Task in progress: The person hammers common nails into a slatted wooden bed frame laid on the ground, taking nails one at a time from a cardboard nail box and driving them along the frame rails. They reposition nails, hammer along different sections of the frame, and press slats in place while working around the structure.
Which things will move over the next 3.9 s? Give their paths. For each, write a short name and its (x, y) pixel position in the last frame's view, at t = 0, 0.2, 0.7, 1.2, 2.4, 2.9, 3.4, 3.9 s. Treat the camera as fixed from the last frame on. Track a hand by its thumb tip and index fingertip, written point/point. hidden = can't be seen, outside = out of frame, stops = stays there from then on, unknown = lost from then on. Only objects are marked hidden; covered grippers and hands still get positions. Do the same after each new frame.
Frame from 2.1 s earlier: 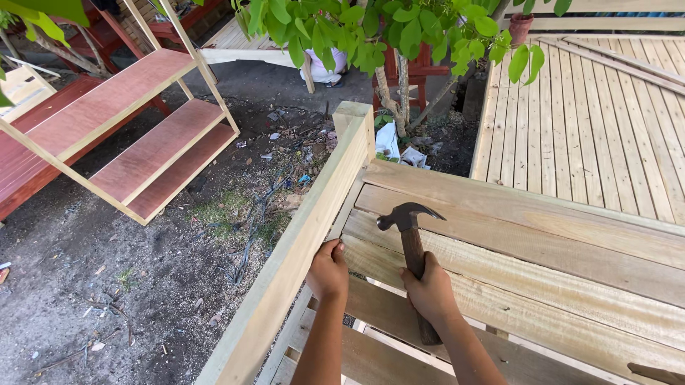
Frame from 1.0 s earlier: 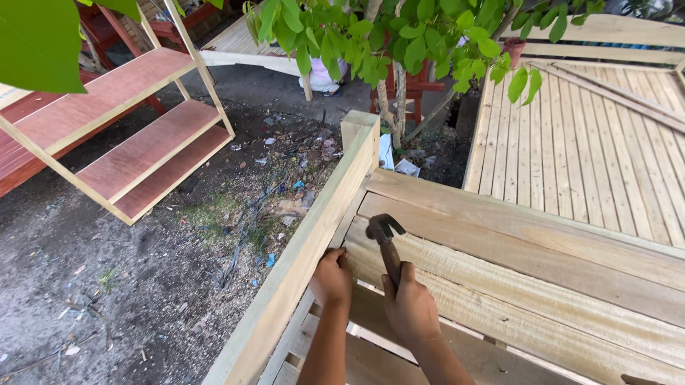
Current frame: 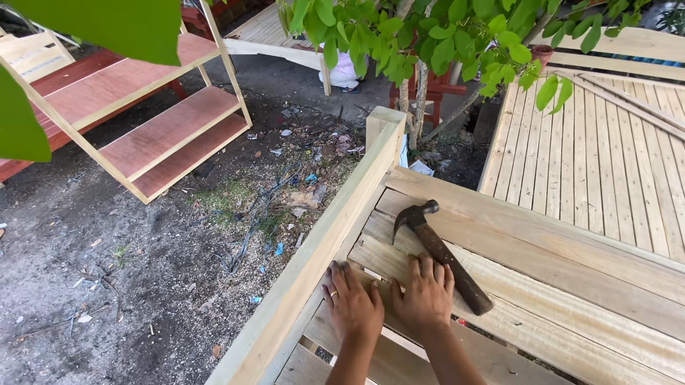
claw hammer with wooden handle: (439, 250) (439, 250) (439, 250) (439, 250) (439, 250) (434, 249) (386, 268) (405, 281)
left hand: (373, 283)/(342, 261) (373, 279)/(344, 262) (374, 280)/(345, 263) (373, 281)/(345, 262) (374, 282)/(357, 261) (375, 281)/(356, 266) (365, 285)/(348, 265) (364, 282)/(346, 262)
right hand: (390, 279)/(413, 256) (384, 278)/(412, 259) (381, 275)/(410, 254) (389, 272)/(398, 253) (391, 280)/(401, 258) (423, 254)/(444, 253) (383, 272)/(395, 279) (400, 281)/(404, 300)

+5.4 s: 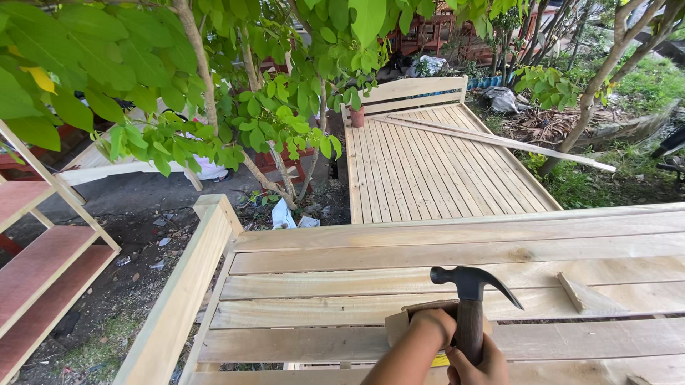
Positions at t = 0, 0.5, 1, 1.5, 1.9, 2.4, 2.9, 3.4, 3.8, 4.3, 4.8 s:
claw hammer with wooden handle: (470, 324) (471, 323) (382, 342) (384, 304) (385, 300) (384, 299) (371, 296) (369, 291) (364, 290) (358, 288) (380, 302)
steel nail: hidden hidden (309, 321) (321, 282) (339, 276) stops
left hand: (443, 345)/(446, 336) (439, 326)/(446, 320) (310, 317)/(312, 314) (324, 280)/(323, 280) (341, 277)/(338, 278) (339, 276)/(337, 277) (340, 280)/(339, 281) (339, 283)/(337, 281) (329, 294)/(327, 280) (328, 293)/(326, 280) (330, 275)/(331, 271)
right hand: (449, 345)/(456, 337) (448, 345)/(454, 336) (372, 367)/(382, 351) (372, 314)/(380, 314) (372, 310)/(379, 311) (371, 309)/(378, 311) (363, 304)/(373, 310) (363, 305)/(375, 308) (358, 301)/(370, 303) (350, 301)/(364, 303) (372, 311)/(386, 315)

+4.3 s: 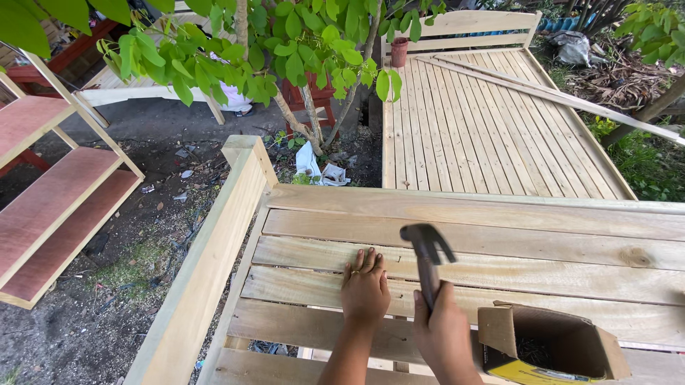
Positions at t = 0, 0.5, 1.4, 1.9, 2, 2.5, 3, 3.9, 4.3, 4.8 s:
claw hammer with wooden handle: (429, 279) (448, 294) (442, 290) (441, 292) (441, 290) (442, 291) (366, 262) (321, 253) (322, 254) (310, 254)
yellow cardboard nail box: (547, 344) (547, 344) (547, 344) (543, 334) (544, 333) (533, 314) stops
steel nail: hidden hidden hidden hidden hidden (352, 286) (302, 287) (261, 242) stops
left hand: (382, 274)/(379, 256) (392, 257)/(392, 250) (542, 360)/(541, 349) (546, 354)/(543, 339) (550, 346)/(546, 329) (354, 295)/(352, 284) (308, 289)/(302, 277) (264, 245)/(262, 239) (262, 248)/(257, 236) (261, 248)/(251, 236)
right hand: (418, 295)/(435, 299) (436, 303)/(452, 310) (431, 304)/(443, 309) (431, 303)/(443, 306) (430, 306)/(443, 309) (430, 300)/(446, 303) (357, 268)/(370, 272) (311, 256)/(322, 266) (313, 256)/(323, 265) (301, 258)/(312, 263)

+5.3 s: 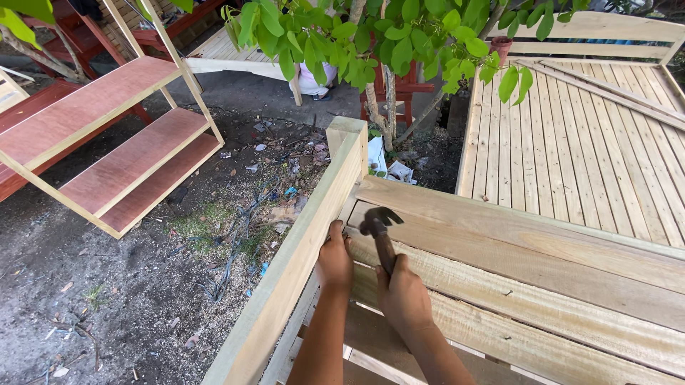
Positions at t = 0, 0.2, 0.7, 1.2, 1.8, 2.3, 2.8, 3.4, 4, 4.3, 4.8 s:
claw hammer with wooden handle: (387, 258) (400, 258) (388, 248) (373, 260) (573, 352) outside outside outside (565, 329) (565, 323) (569, 320)
steel nail: hidden hidden hidden hidden hidden hidden hidden (612, 332) (464, 268) (509, 254) (507, 252)
left hand: (348, 240)/(339, 224) (351, 259)/(346, 244) (373, 282)/(360, 261) (371, 283)/(360, 258) (462, 309)/(469, 298) outside outside (621, 342)/(625, 338) (469, 272)/(467, 262) (517, 255)/(508, 251) (512, 251)/(504, 249)
right hand: (379, 266)/(394, 267) (390, 264)/(405, 268) (379, 264)/(394, 262) (367, 266)/(384, 267) (551, 356)/(563, 369) outside outside outside (542, 327)/(551, 338) (544, 317)/(551, 328) (549, 318)/(552, 326)

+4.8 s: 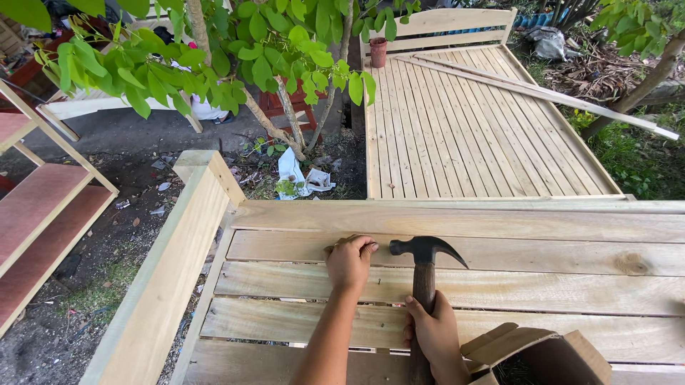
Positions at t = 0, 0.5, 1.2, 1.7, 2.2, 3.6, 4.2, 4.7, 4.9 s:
claw hammer with wooden handle: (424, 293) (421, 291) (423, 278) (396, 270) (420, 292) (426, 320) (407, 292) (392, 276) (323, 267)
yellow cardboard nail box: (535, 359) (535, 359) (535, 359) (535, 359) (535, 359) outside outside stops
steel nail: hidden hidden hidden hidden hidden hidden (302, 316) (232, 265) (227, 254)
left hand: (377, 243)/(372, 242) (381, 250)/(377, 249) (369, 256)/(370, 249) (369, 259)/(371, 254) (353, 256)/(359, 239) (543, 384)/(546, 380) (310, 311)/(308, 302) (242, 264)/(236, 256) (236, 253)/(233, 242)
right hand: (408, 296)/(413, 302) (407, 295)/(413, 303) (410, 286)/(426, 289) (389, 289)/(405, 283) (406, 306)/(423, 306) (409, 330)/(432, 330) (395, 307)/(416, 303) (378, 290)/(397, 281) (311, 276)/(324, 278)

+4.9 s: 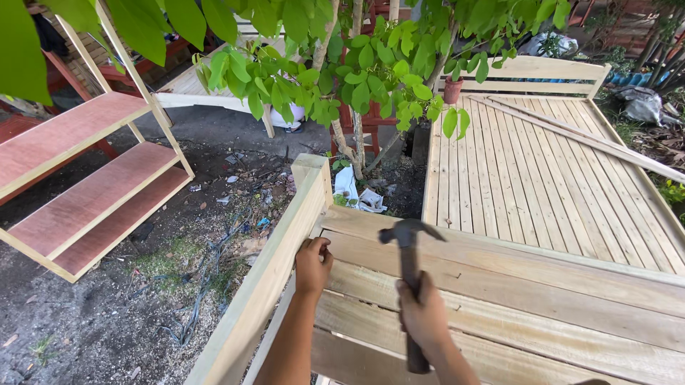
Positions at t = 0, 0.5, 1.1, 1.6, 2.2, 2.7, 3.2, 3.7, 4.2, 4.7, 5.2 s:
claw hammer with wooden handle: (411, 280) (378, 279) (375, 280) (348, 249) (359, 257) (350, 238) (390, 286) outside outside outside (483, 275)
steel nail: (324, 248) (322, 236) (321, 231) (321, 232) (322, 236) stops
left hand: (329, 249)/(329, 239) (323, 240)/(321, 232) (323, 240)/(316, 226) (324, 241)/(316, 228) (321, 244)/(319, 236) (337, 266)/(334, 259) (338, 267)/(336, 258) outside outside outside (403, 278)/(401, 274)
right hand: (399, 285)/(409, 290) (367, 279)/(374, 288) (364, 281)/(372, 288) (343, 257)/(355, 256) (354, 267)/(366, 265) (344, 252)/(357, 249) (381, 287)/(393, 290) outside outside outside (473, 282)/(490, 282)

